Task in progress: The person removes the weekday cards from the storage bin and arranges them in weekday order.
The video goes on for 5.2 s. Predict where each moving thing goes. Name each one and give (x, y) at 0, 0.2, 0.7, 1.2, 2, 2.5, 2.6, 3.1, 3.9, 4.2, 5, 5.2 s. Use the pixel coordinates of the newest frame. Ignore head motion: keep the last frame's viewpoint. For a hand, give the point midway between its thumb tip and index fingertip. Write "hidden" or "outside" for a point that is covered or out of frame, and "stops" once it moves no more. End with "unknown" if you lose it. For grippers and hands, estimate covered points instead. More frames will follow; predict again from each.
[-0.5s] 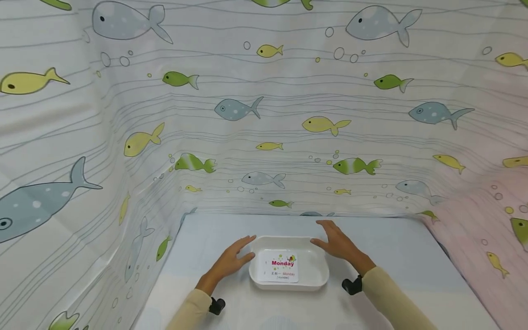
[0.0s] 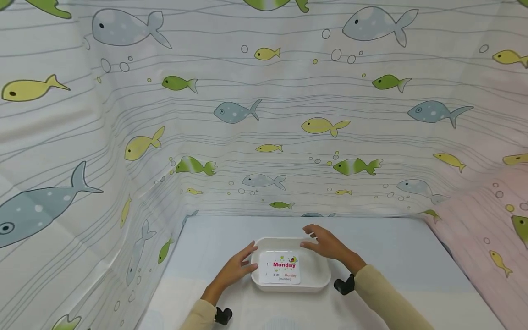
right hand: (297, 239) (293, 242) (288, 245) (281, 247) (277, 254) (275, 258) (275, 259) (277, 267) (278, 266) (276, 265) (275, 256) (276, 253)

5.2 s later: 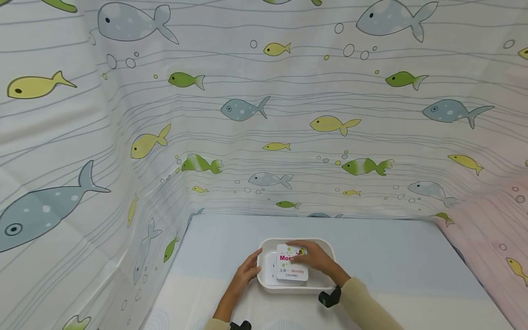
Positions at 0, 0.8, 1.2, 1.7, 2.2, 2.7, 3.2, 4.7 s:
white Monday card: (291, 261) (305, 243) (321, 231) (337, 223) (342, 225) (347, 233) (346, 235) (335, 237)
right hand: (283, 253) (301, 236) (321, 226) (337, 220) (342, 221) (348, 231) (348, 233) (336, 237)

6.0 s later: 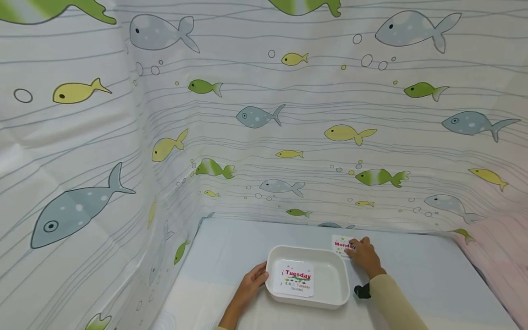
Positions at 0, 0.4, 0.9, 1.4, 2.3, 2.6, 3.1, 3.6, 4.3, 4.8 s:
right hand: (345, 248) (344, 248) (348, 245) (338, 238) (312, 238) (304, 245) (294, 258) (290, 260) (286, 262) (285, 268)

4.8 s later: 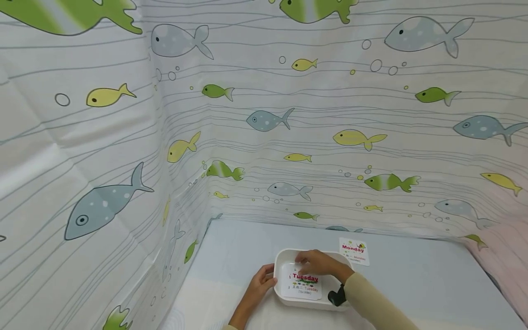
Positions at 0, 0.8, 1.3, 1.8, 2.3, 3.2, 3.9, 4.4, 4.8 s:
white Tuesday card: (305, 281) (306, 281) (306, 281) (307, 285) (308, 284) (308, 277) (321, 262) (336, 259) (359, 255)
right hand: (292, 271) (295, 282) (295, 279) (294, 277) (294, 274) (297, 265) (314, 249) (332, 250) (358, 246)

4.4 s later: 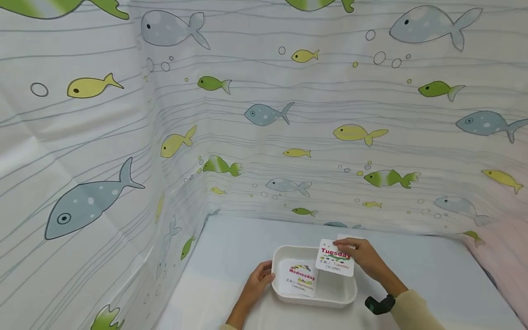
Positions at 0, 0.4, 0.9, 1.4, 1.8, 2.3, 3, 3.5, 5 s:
white Tuesday card: (335, 257) (359, 253) (380, 251) (390, 249) (389, 248) (386, 253) stops
right hand: (331, 247) (357, 243) (378, 246) (391, 245) (390, 245) (387, 249) (384, 249) (382, 253) (389, 258)

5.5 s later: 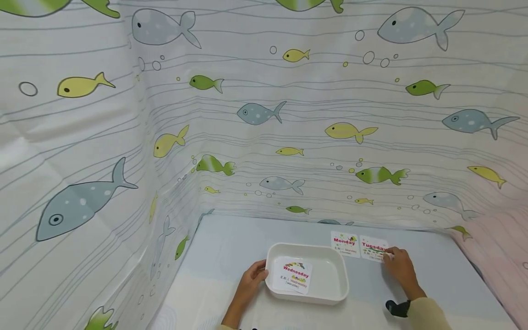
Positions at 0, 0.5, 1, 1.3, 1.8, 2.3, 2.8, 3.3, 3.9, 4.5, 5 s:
right hand: (385, 255) (384, 254) (372, 248) (367, 248) (353, 248) (337, 243) (318, 244) (300, 251) (295, 255) (293, 258) (295, 261)

